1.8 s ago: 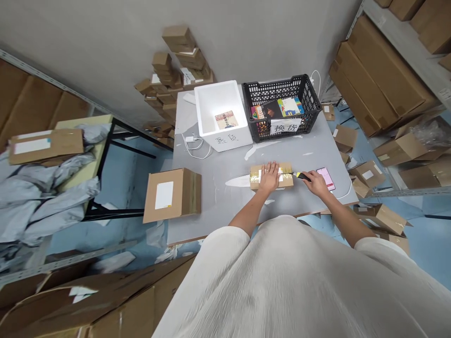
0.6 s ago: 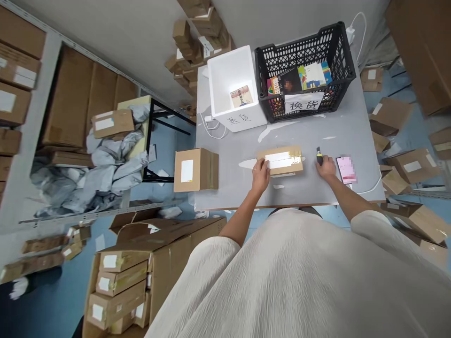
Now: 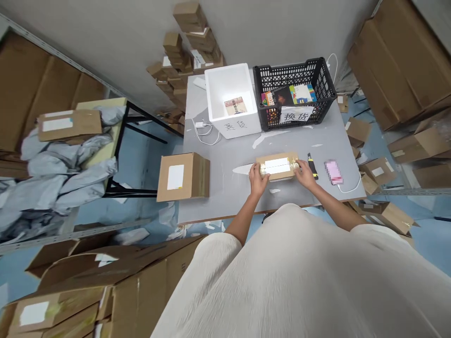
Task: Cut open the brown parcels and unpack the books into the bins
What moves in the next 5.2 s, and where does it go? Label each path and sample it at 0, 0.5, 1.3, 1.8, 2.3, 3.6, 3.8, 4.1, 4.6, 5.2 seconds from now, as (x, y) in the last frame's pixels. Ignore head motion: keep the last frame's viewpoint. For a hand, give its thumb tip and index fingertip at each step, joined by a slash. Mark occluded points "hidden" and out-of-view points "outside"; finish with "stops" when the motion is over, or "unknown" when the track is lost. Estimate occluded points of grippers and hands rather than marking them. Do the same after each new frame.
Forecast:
translucent white wrapping sheet: hidden (273, 167) (273, 167) (273, 167) (273, 167) (269, 168) (269, 168) (271, 169) (274, 160) (327, 128)
left hand: (268, 174)/(260, 164) (270, 175)/(255, 162) (265, 173)/(263, 171) (268, 188)/(276, 177) (265, 186)/(258, 168) stops
right hand: (294, 170)/(294, 160) (296, 166)/(299, 152) (288, 155)/(288, 151) (285, 164)/(288, 151) (284, 165)/(288, 152) (281, 163)/(279, 158) (281, 162)/(280, 157) (280, 163)/(278, 162) (285, 150)/(284, 149) (352, 117)/(351, 118)

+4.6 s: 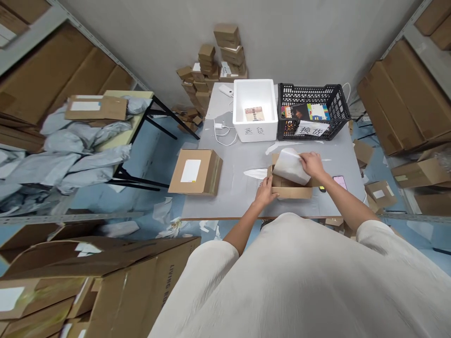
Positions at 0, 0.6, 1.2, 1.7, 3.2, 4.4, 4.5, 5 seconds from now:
small brown cardboard parcel: (291, 181) (289, 176) (285, 177) (283, 177) (261, 162) (243, 164) stops
translucent white wrapping sheet: (292, 166) (343, 144) (332, 162) (326, 170) stops
left hand: (277, 195)/(273, 176) (276, 193)/(271, 175) (275, 194)/(269, 175) (274, 195)/(268, 175) (245, 171)/(244, 162) (272, 170)/(276, 163) (285, 171)/(289, 166) (317, 179)/(318, 172)
right hand: (301, 159)/(298, 158) (365, 137)/(364, 138) (346, 163)/(343, 163) (337, 173)/(339, 170) (279, 164)/(278, 158) (297, 165)/(294, 161) (310, 167)/(306, 164) (335, 175)/(334, 171)

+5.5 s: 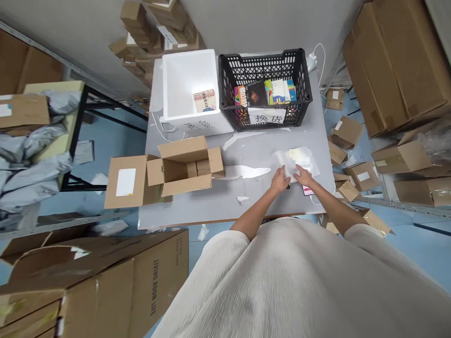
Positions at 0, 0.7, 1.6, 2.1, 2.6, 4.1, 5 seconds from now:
translucent white wrapping sheet: (295, 164) (280, 167) (263, 176) (260, 178) (260, 177) (243, 158) (199, 151)
blue, yellow and white book: (299, 160) (282, 166) (274, 171) (276, 172) (276, 173) hidden (269, 168)
left hand: (289, 177)/(284, 166) (266, 173)/(266, 169) (261, 192)/(265, 182) (258, 194)/(260, 183) (257, 194)/(260, 185) (236, 159)/(238, 159) (163, 165)/(172, 160)
right hand: (293, 174)/(294, 166) (295, 174)/(294, 167) (284, 181)/(281, 175) (275, 180)/(278, 176) (299, 173)/(301, 166) unknown

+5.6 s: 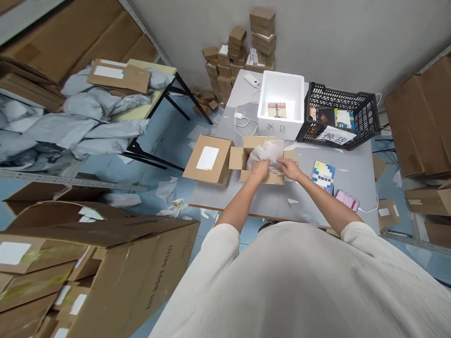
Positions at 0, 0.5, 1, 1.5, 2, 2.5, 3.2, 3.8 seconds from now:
blue, yellow and white book: (323, 177) (323, 177) (321, 177) (320, 177) (313, 183) (311, 190) (318, 189) (316, 180)
left hand: (268, 168)/(270, 165) (299, 166)/(306, 163) (308, 189)/(312, 184) (312, 191)/(313, 184) (307, 194)/(311, 187) (304, 206)/(308, 200) (314, 210)/(317, 203) (313, 198)/(317, 191)
right hand: (281, 165)/(275, 161) (309, 169)/(303, 167) (327, 190)/(322, 185) (325, 191)/(322, 187) (319, 195)/(315, 191) (316, 205)/(314, 199) (323, 203)/(323, 193) (320, 195)/(322, 184)

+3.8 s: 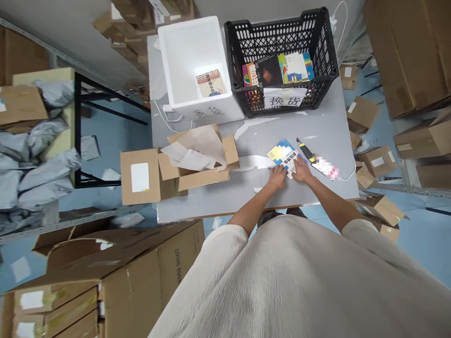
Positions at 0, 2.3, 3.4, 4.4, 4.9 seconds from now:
blue, yellow and white book: (285, 158) (289, 168) (287, 171) (268, 168) (271, 167)
left hand: (283, 180)/(287, 170) (280, 183)/(281, 176) (282, 190)/(282, 180) (259, 181)/(261, 176) (266, 182)/(267, 173)
right hand: (292, 173)/(294, 159) (296, 167)/(297, 160) (294, 172)/(294, 170) (296, 165)/(294, 161) (285, 176)/(283, 171)

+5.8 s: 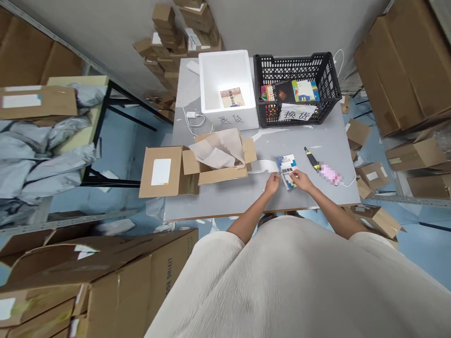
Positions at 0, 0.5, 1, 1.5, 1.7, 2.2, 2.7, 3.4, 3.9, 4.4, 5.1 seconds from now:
small brown cardboard parcel: (221, 160) (221, 160) (221, 160) (221, 160) (221, 160) (221, 160) (221, 160) (221, 160) (222, 162) (223, 161) (244, 149)
blue, yellow and white book: (288, 172) (283, 174) (285, 176) (291, 163) (289, 152) (266, 127) (242, 113) (233, 94) stops
left hand: (279, 176)/(279, 173) (277, 184)/(275, 180) (283, 185)/(280, 181) (288, 175)/(285, 167) (285, 164)/(281, 159) (260, 150)/(254, 141) (222, 128)/(220, 124) (205, 138)/(204, 130) (196, 161)/(183, 153) (207, 168)/(209, 162) (223, 159)/(225, 149)
right hand: (291, 175)/(292, 176) (295, 182)/(293, 177) (296, 184)/(293, 179) (301, 176)/(300, 174) (300, 169)/(302, 167) (278, 144)/(282, 140) (244, 123)/(248, 120) (251, 133)/(251, 131) (249, 141)/(251, 142) (246, 157)/(243, 156) (265, 154)/(261, 147)

